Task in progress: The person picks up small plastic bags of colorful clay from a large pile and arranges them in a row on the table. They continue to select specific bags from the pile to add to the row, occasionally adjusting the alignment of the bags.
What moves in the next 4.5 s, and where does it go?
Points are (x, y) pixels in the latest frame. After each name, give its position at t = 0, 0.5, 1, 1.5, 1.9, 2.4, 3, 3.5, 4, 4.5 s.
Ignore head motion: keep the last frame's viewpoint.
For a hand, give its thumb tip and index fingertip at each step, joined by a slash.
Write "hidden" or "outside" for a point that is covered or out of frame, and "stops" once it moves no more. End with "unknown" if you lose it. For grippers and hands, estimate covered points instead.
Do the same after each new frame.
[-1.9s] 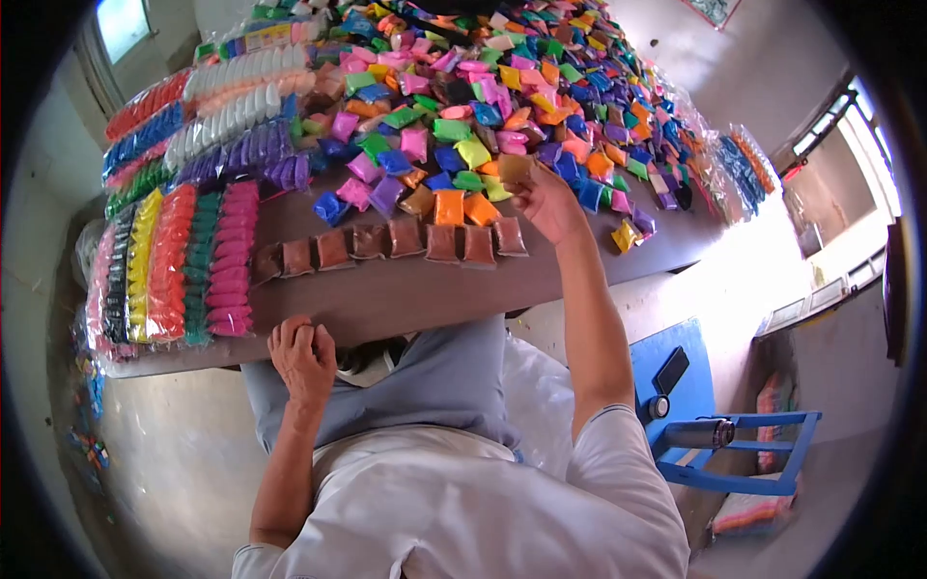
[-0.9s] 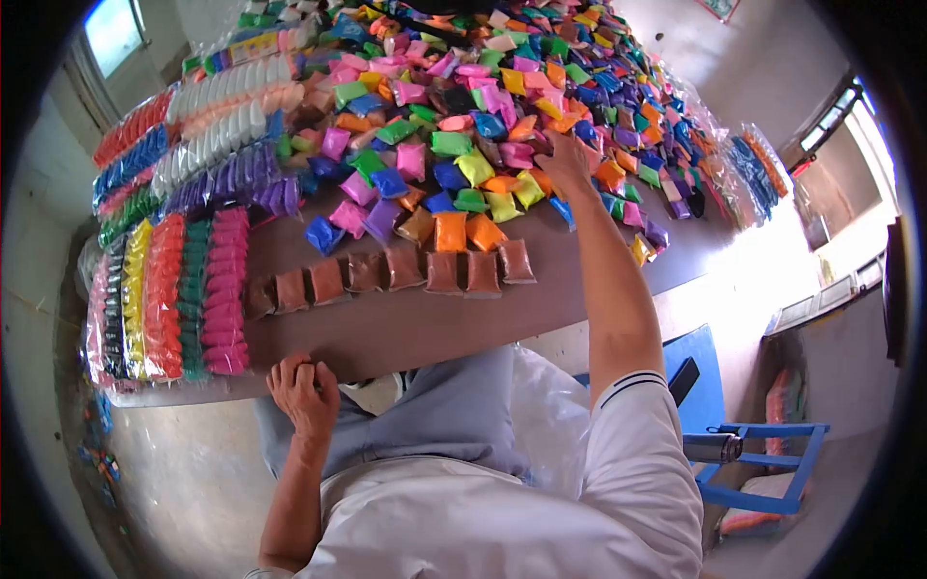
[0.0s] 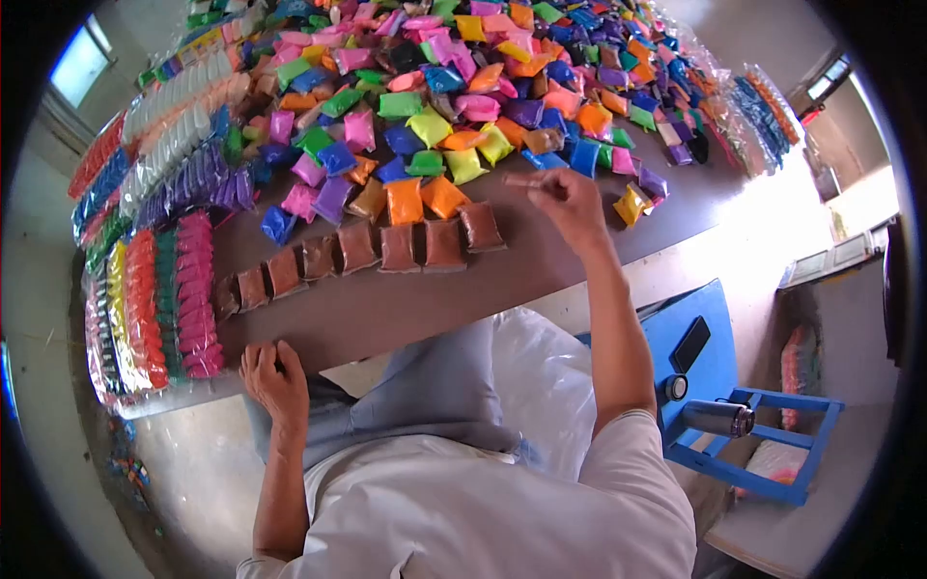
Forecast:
reddish-brown clay bag: (524, 179) (514, 224) stops
crinkled brown clay bag: hidden hidden hidden hidden (442, 101) (492, 112) (419, 343) (381, 368) (337, 388) (336, 390)
left hand: (281, 344)/(279, 354) (303, 317)/(300, 337) (305, 309)/(299, 333) (305, 312)/(301, 334) (309, 314)/(306, 333) (311, 313)/(307, 334) (385, 330)/(379, 349) (365, 376)/(378, 376) (325, 393)/(349, 391) (318, 393)/(347, 395)
right hand: (534, 194)/(532, 180) (548, 230)/(541, 216) (512, 234)/(511, 215) (499, 177)/(500, 159) (449, 112)/(450, 97) (515, 106)/(505, 107) (442, 329)/(435, 321) (392, 354)/(386, 341) (344, 387)/(344, 378) (340, 388)/(343, 390)

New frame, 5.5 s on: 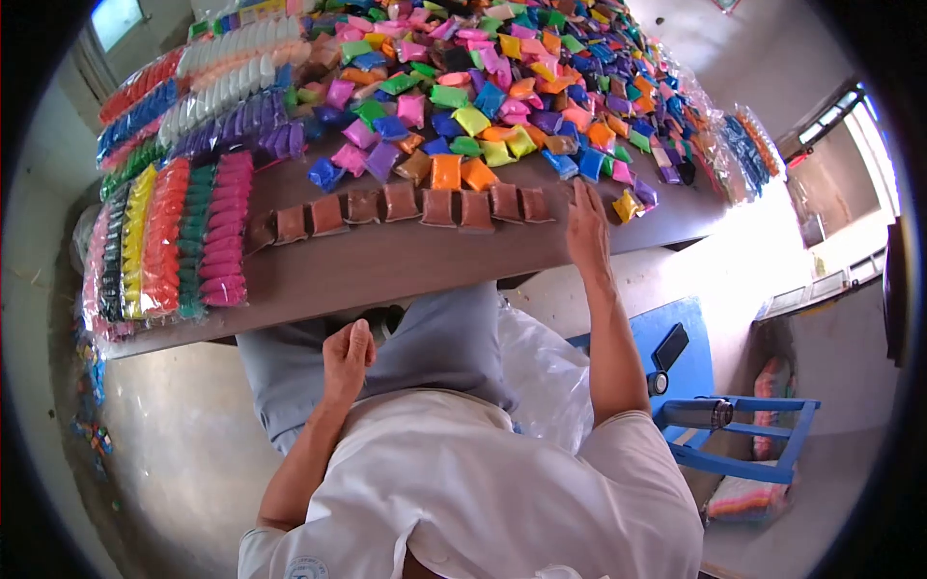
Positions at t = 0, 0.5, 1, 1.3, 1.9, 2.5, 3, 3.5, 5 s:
black clay bag: hidden hidden hidden hidden (515, 69) (571, 92) hidden hidden (588, 114)
left hand: (361, 320)/(369, 354) (352, 317)/(354, 348) (309, 270)/(303, 292) (318, 268)/(310, 289) (321, 269)/(316, 284) stops
right hand: (575, 207)/(581, 178) (583, 197)/(584, 178) (564, 210)/(563, 192) (580, 163)/(578, 157) (516, 67)/(519, 67) (585, 93)/(582, 91) (538, 82)/(534, 72) (526, 84)/(541, 78) (454, 99)/(450, 67)

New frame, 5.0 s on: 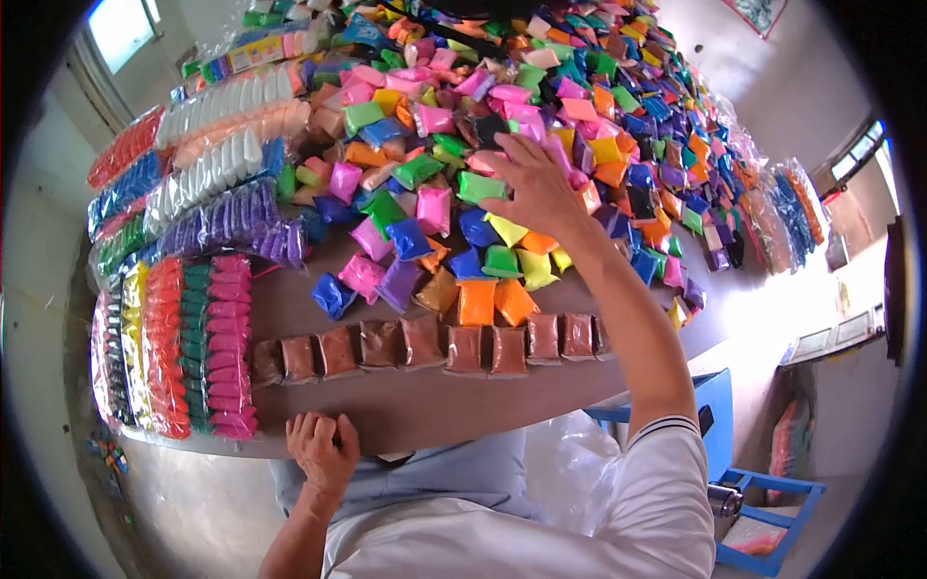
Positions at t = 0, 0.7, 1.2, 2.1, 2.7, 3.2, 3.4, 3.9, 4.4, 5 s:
reddish-brown clay bag: hidden hidden (476, 119) (427, 368) (373, 413) (388, 402) (389, 397) (386, 402) (418, 415) (636, 343)
reddish-brown clay bag: hidden hidden hidden (421, 385) (384, 440) (379, 430) (378, 424) (370, 427) (379, 429) (379, 429)
left hand: (340, 416)/(334, 433) (337, 419)/(332, 434) (337, 418)/(331, 437) (331, 434)/(342, 439) (361, 442)/(357, 441) (370, 451)/(360, 440) (371, 450)/(359, 436) (373, 450)/(361, 440) (368, 442)/(358, 448) (366, 440)/(358, 442)
right hand: (488, 199)/(484, 153) (574, 119)/(580, 101) (479, 128)/(474, 101) (420, 408)/(412, 378) (381, 451)/(364, 438) (399, 444)/(388, 417) (399, 441)/(389, 406) (394, 431)/(392, 402) (428, 438)/(438, 420) (638, 362)/(652, 351)

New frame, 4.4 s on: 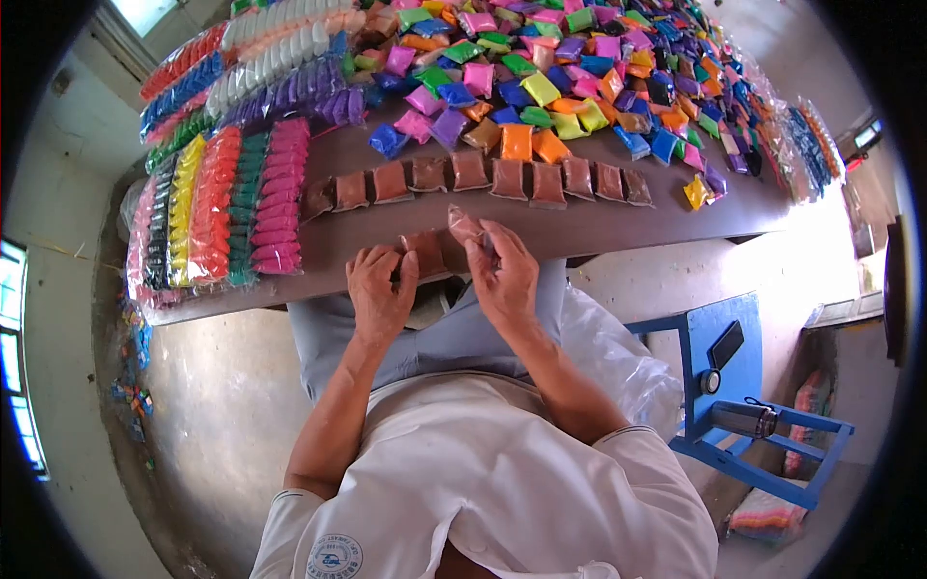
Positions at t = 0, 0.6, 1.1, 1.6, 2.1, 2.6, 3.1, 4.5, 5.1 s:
reddish-brown clay bag: (465, 227) (663, 191) (658, 185) stops
reddish-brown clay bag: (424, 253) (424, 253) (424, 253) (424, 253) (425, 263) (685, 180) (680, 183) stops
left hand: (414, 257)/(402, 269) (411, 256)/(402, 263) (413, 255)/(402, 263) (413, 257)/(405, 264) (408, 263)/(403, 269) (410, 261)/(406, 262) (410, 260)/(406, 262) (409, 274)/(401, 278) (409, 281)/(400, 286)
right hand: (475, 239)/(485, 219) (667, 202)/(677, 193) (687, 204)/(686, 193) (673, 190)/(673, 181) (434, 283)/(411, 239) (691, 189)/(696, 180) (671, 185)/(675, 168) (534, 177)/(538, 149) (436, 177)/(435, 147)

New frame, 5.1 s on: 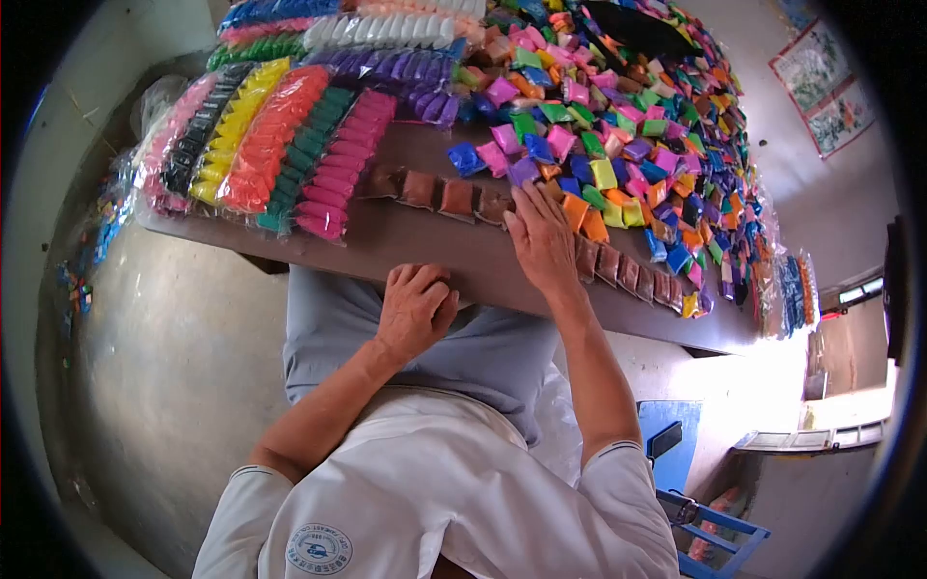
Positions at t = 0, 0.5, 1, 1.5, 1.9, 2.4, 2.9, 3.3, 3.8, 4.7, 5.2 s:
brown clay bag: hidden hidden hidden hidden hidden (598, 87) (582, 82) (610, 77) (621, 102) (603, 146) (604, 160)
left hand: (450, 296)/(442, 298) (450, 300)/(442, 303) (448, 305)/(443, 303) (447, 309)/(440, 308) (446, 310)/(436, 312) (444, 312)/(431, 317) stops
right hand: (511, 215)/(518, 188) (456, 205)/(463, 180) (379, 199)/(390, 164) (485, 123)/(484, 119) (556, 108)/(554, 91) (610, 87)/(607, 78) (577, 101)/(581, 69) (602, 91)/(604, 77) (622, 116)/(625, 100) (622, 143)/(616, 136) (563, 94)/(564, 71)

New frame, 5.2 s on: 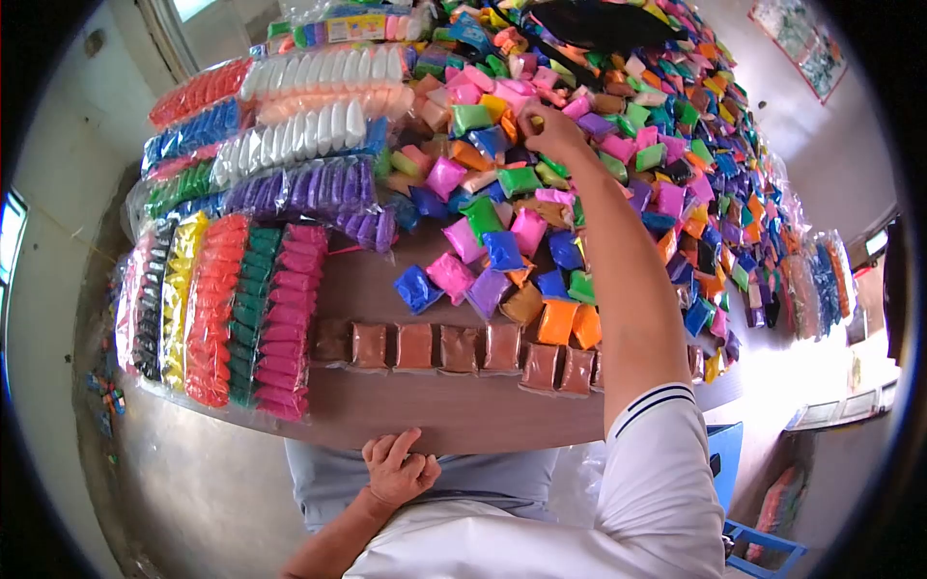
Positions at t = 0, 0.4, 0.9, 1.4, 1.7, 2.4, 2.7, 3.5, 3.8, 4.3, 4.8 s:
reddish-brown clay bag: (533, 124) (592, 164) (615, 234) (462, 425) (472, 427) (472, 427) (471, 425) (472, 421) (472, 421) (472, 421) (469, 429)
dark brown clay bag: (459, 349) (459, 349) (459, 349) (459, 349) (459, 349) (459, 349) (459, 349) (459, 349) (451, 342) (617, 230) hidden
right hand: (527, 145)/(523, 112) (593, 176)/(590, 164) (615, 249)/(607, 239) (483, 425)/(472, 412) (517, 423)/(499, 414) (500, 450)/(497, 443) (483, 443)/(490, 433) (467, 365)/(469, 357) (455, 361)/(451, 350) (606, 226)/(636, 191) (467, 454)/(474, 435)

